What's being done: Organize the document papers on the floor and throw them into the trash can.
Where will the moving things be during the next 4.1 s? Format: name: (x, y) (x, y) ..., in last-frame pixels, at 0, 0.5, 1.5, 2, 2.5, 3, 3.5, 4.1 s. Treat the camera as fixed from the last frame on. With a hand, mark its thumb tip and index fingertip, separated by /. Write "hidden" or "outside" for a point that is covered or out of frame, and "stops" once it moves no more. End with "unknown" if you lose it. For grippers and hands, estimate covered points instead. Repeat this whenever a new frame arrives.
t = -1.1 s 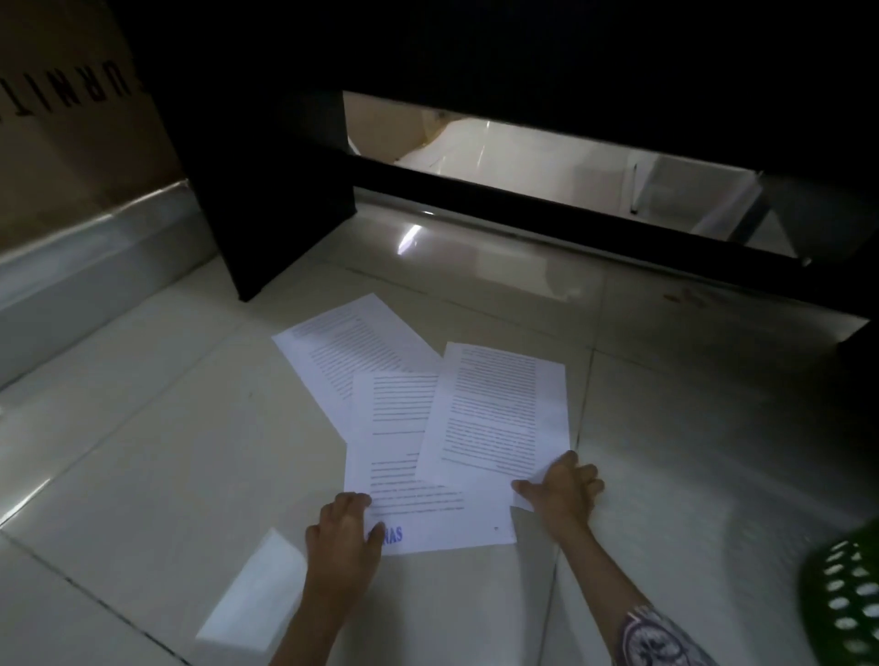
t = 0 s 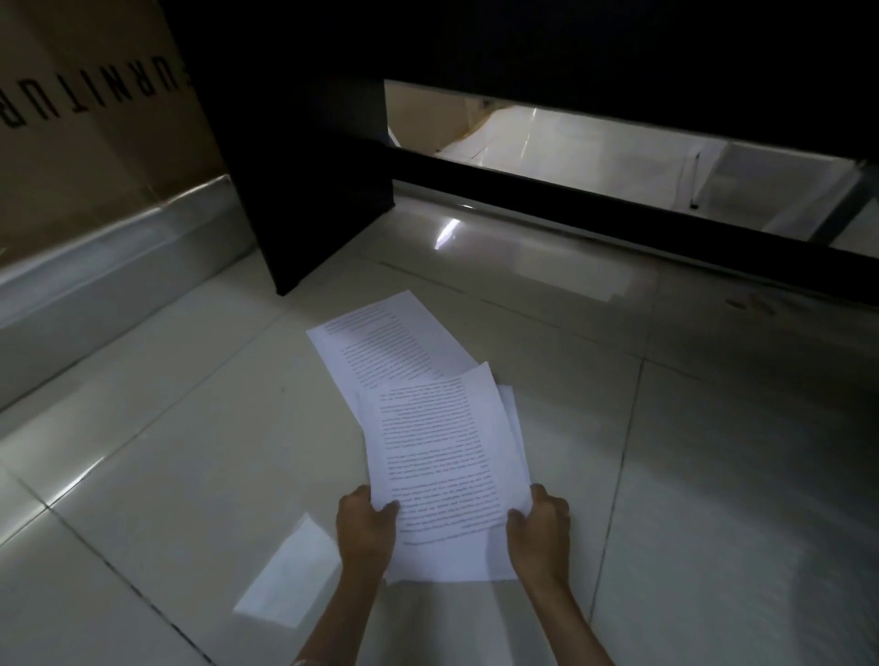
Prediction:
white printed paper sheets: (434, 453) (391, 397) (399, 390) (384, 354) (419, 428) (672, 450) hidden hidden
left hand: (390, 502)/(377, 501) (351, 435)/(346, 424) (357, 426)/(367, 433) (340, 397)/(337, 383) (355, 432)/(354, 406) (510, 471)/(490, 417) unknown
right hand: (519, 506)/(529, 490) (483, 384)/(487, 386) (450, 388)/(445, 363) (471, 415)/(477, 382) (497, 435)/(487, 424) outside unknown

